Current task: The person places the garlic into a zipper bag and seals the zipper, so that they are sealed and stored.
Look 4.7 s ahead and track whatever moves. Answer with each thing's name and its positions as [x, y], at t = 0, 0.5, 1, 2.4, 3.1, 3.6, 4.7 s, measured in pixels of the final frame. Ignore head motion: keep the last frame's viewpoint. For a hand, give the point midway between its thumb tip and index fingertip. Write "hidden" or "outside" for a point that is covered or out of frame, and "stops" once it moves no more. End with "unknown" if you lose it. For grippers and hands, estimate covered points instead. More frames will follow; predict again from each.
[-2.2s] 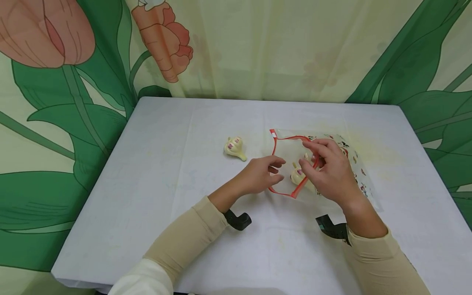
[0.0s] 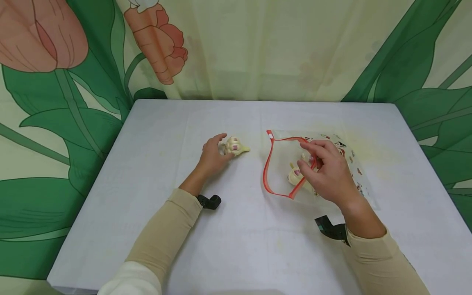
garlic bulb with purple marks: [235, 146] [234, 148] [239, 157] [275, 167] [281, 177] [283, 178] [292, 174]
left hand: [233, 144] [238, 147] [242, 158] [281, 169] [277, 175] [278, 182] [289, 175]

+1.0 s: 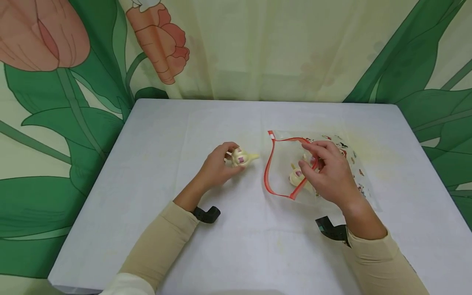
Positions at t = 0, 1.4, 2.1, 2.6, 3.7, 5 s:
garlic bulb with purple marks: [240, 157] [276, 167] [282, 177] [284, 178] [293, 174] [292, 174]
left hand: [243, 158] [282, 169] [278, 175] [279, 182] [290, 176] [265, 140]

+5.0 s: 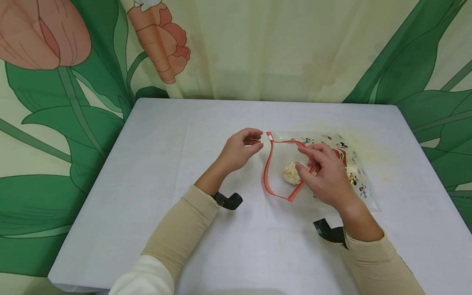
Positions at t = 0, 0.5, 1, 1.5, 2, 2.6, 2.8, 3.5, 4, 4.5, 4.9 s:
clear cartoon-printed bag with red zipper: [317, 166] [318, 167] [317, 167] [309, 161] [299, 155] [301, 153] [302, 153] [306, 152] stops
garlic bulb with purple marks: [292, 173] [292, 173] [292, 173] [288, 169] [284, 167] [293, 171] [293, 171] hidden hidden hidden hidden
left hand: [266, 139] [271, 134] [270, 136] [257, 131] [245, 142] [250, 161] [252, 161] [255, 161] [257, 160] [256, 159] [253, 158]
right hand: [300, 158] [299, 161] [299, 164] [297, 164] [300, 161] [314, 154] [313, 154] [265, 164] [262, 160] [272, 161] [283, 164]

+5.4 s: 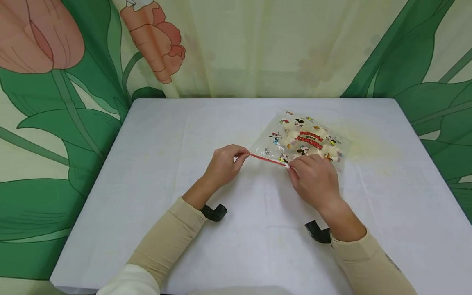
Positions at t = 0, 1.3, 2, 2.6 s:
right hand: [293, 167] [315, 181] [325, 188] [350, 199]

